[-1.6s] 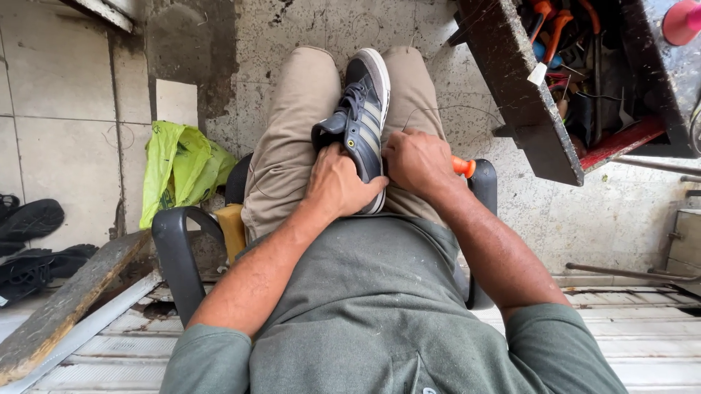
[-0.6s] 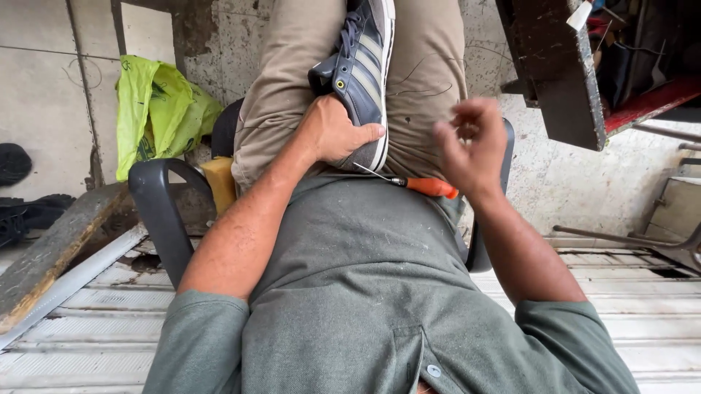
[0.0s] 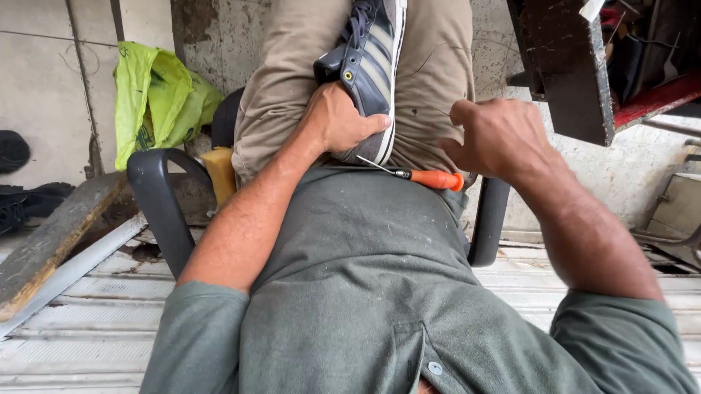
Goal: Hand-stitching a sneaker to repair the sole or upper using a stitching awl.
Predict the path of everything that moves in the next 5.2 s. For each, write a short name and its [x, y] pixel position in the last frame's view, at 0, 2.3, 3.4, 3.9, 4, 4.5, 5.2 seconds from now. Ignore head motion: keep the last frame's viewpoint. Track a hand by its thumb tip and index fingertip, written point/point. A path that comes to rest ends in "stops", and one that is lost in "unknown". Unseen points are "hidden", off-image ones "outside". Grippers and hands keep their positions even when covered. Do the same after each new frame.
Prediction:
dark gray striped sneaker: [369, 66] [363, 65] [354, 81] [353, 84] [353, 78] [365, 68] [367, 46]
orange-handled stitching awl: [423, 176] [423, 176] [423, 176] [423, 176] [423, 176] [422, 173] [464, 137]
thin black thread: [438, 55] hidden [505, 93] hidden hidden hidden [432, 86]
left hand: [385, 117]/[363, 96] [248, 115]/[230, 80] [301, 219]/[271, 239] [293, 252]/[263, 272] [271, 235]/[262, 257] [383, 92]/[373, 90] [379, 83]/[378, 65]
right hand: [444, 148]/[457, 130] [592, 94]/[670, 32] [361, 126]/[395, 106] [357, 131]/[388, 109] [364, 126]/[395, 104] [438, 189]/[437, 159] [448, 160]/[454, 123]

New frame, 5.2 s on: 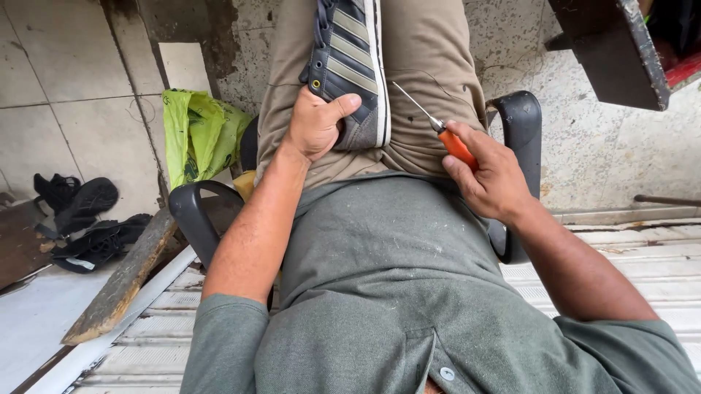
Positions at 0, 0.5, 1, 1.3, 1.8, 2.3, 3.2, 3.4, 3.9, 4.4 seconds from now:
orange-handled stitching awl: [447, 137] [435, 129] [434, 130] [442, 113] [423, 89] [407, 65] [403, 53] [404, 54] [411, 61] [409, 63]
left hand: [363, 92]/[359, 75] [355, 95]/[350, 77] [352, 99]/[348, 81] [356, 99]/[351, 83] [350, 105]/[350, 87] [344, 96]/[344, 69] [346, 92]/[354, 73] [347, 91]/[353, 66] stops
right hand: [447, 157]/[447, 119] [435, 148]/[431, 115] [434, 147]/[429, 113] [451, 130]/[437, 103] [448, 116]/[420, 94] [445, 109]/[418, 81] [442, 100]/[418, 77] [439, 100]/[418, 81] [443, 108]/[419, 82] [432, 107]/[409, 79]

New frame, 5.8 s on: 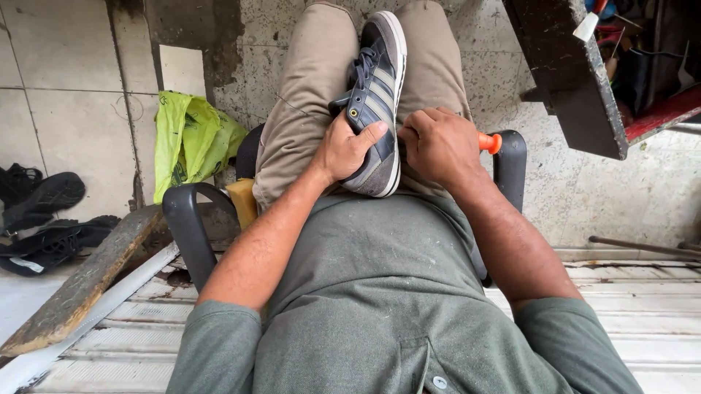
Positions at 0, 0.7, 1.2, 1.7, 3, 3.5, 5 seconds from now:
dark gray striped sneaker: [375, 103] [381, 101] [388, 98] [381, 96] [378, 107] [374, 102] [371, 107]
orange-handled stitching awl: [473, 140] [481, 139] [491, 140] [488, 143] [509, 146] [478, 172] [423, 198]
left hand: [387, 120]/[372, 121] [278, 142]/[289, 140] [331, 132]/[346, 126] [411, 138]/[389, 137] [400, 163]/[367, 142] [399, 159]/[363, 140] [390, 171]/[345, 168]
right hand: [405, 129]/[414, 130] [416, 126]/[425, 129] [416, 126]/[426, 127] [416, 129]/[423, 129] [445, 146]/[445, 144] [486, 184]/[458, 167] [476, 228]/[496, 234]

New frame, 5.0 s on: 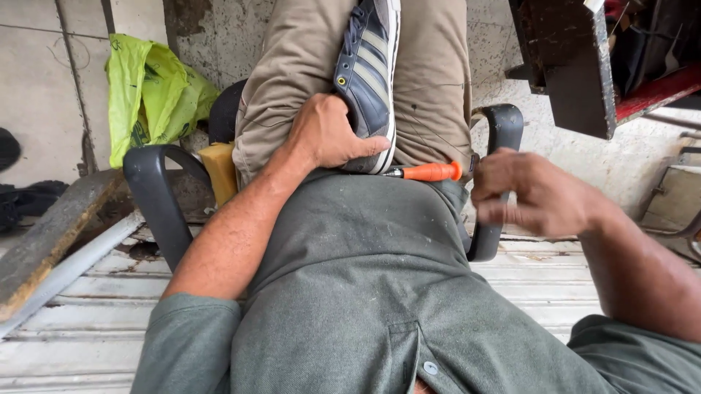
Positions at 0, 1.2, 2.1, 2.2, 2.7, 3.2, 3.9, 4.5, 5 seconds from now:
dark gray striped sneaker: [368, 72] [361, 79] [359, 81] [356, 83] [361, 78] [369, 59] [359, 41] stops
orange-handled stitching awl: [418, 173] [418, 173] [418, 173] [418, 173] [418, 173] [437, 180] [444, 124] stops
left hand: [387, 144]/[339, 138] [190, 124]/[164, 93] [283, 182]/[274, 212] [275, 200]/[263, 229] [235, 159]/[213, 131] [387, 96]/[378, 87] [368, 88]/[366, 69] stops

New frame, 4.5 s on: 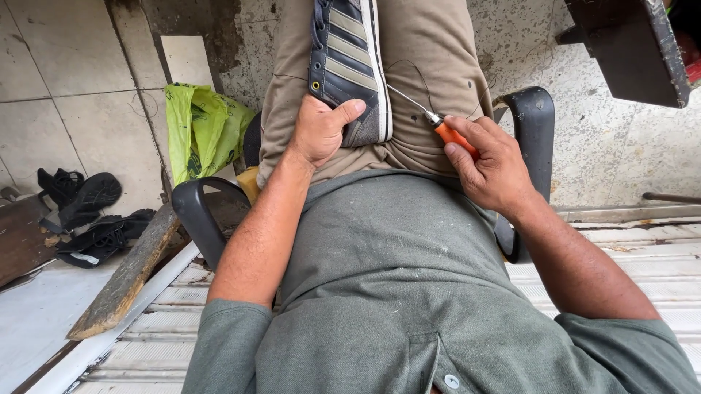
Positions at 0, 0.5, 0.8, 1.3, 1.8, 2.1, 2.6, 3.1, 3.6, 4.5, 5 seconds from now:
dark gray striped sneaker: [348, 55] [349, 56] [349, 57] [346, 65] [348, 54] [352, 50] [355, 52] [358, 51] [357, 52] [355, 40] [358, 75]
orange-handled stitching awl: [444, 129] [445, 128] [450, 118] [438, 99] [433, 81] [431, 73] [433, 75] [437, 77] [435, 78] [426, 52] [444, 87]
left hand: [367, 100]/[363, 79] [367, 101]/[363, 82] [366, 99]/[362, 80] [363, 110]/[363, 94] [361, 102]/[362, 82] [362, 102]/[365, 85] [365, 103]/[367, 86] [367, 103]/[369, 84] [365, 102]/[368, 81] [366, 85]/[369, 68] [370, 106]/[375, 98]
right hand: [449, 144]/[446, 119] [450, 144]/[447, 117] [457, 137]/[448, 110] [458, 121]/[440, 100] [458, 109]/[439, 88] [459, 107]/[433, 79] [454, 108]/[432, 81] [460, 104]/[438, 82] [454, 105]/[435, 81] [417, 69]/[416, 31] [444, 65]/[449, 39]

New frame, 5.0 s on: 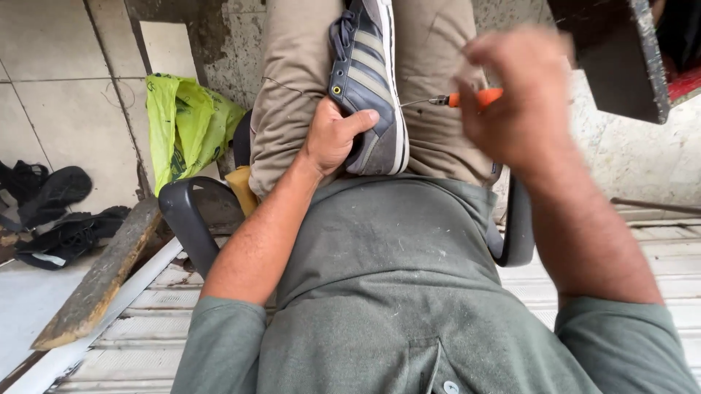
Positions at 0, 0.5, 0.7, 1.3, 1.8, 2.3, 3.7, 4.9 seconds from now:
dark gray striped sneaker: [368, 81] [378, 82] [382, 84] [399, 89] [397, 79] [376, 86] [367, 93] [364, 89]
orange-handled stitching awl: [460, 100] [490, 121] [499, 132] hidden hidden [509, 121] [499, 143] [475, 174]
thin black thread: hidden [458, 34] [453, 42] [340, 128] [376, 92] [447, 49] [437, 70] [434, 130]
left hand: [378, 113]/[383, 104] [389, 117]/[377, 99] [374, 112]/[363, 109] [270, 136]/[273, 147] [332, 173]/[340, 155] [418, 166]/[387, 128] [397, 170]/[353, 147] [406, 153]/[375, 118]
right hand: [458, 77]/[466, 52] [412, 115]/[420, 112] [413, 122]/[424, 118] [442, 108]/[436, 113] [435, 110]/[429, 113] [418, 114]/[417, 113] [496, 172]/[498, 140] [455, 192]/[467, 185]

